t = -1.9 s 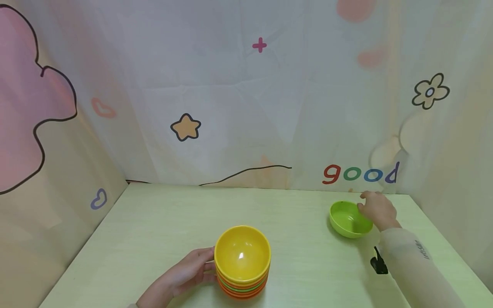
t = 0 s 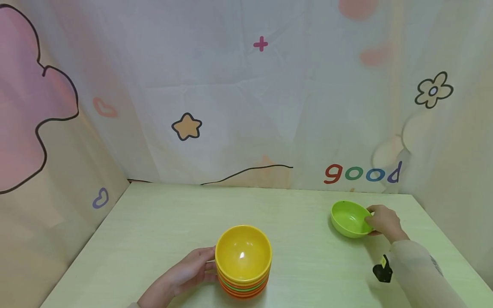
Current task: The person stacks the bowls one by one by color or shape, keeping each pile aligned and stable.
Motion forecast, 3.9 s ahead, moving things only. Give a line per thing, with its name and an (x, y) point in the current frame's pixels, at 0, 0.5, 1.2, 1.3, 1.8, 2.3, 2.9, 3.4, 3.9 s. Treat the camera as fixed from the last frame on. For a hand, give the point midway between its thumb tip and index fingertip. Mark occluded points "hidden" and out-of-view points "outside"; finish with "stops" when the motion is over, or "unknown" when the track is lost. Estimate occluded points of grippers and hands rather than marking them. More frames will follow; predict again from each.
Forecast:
lime green plastic bowl: (353, 220) (352, 220) (352, 218) (350, 218) (338, 220) (327, 220) (315, 221) (303, 218) (290, 219)
right hand: (363, 213) (363, 213) (362, 212) (360, 212) (346, 211) (333, 209) (319, 205) (307, 200) (295, 199)

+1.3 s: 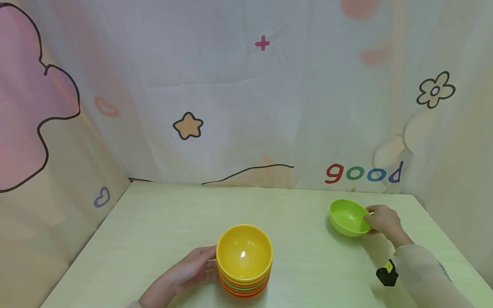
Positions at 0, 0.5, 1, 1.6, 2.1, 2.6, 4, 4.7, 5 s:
lime green plastic bowl: (351, 218) (339, 220) (328, 220) (316, 221) (304, 218) (292, 219) (251, 240) (246, 246) (246, 247)
right hand: (361, 212) (347, 211) (334, 209) (321, 204) (308, 200) (297, 199) (260, 216) (255, 220) (255, 220)

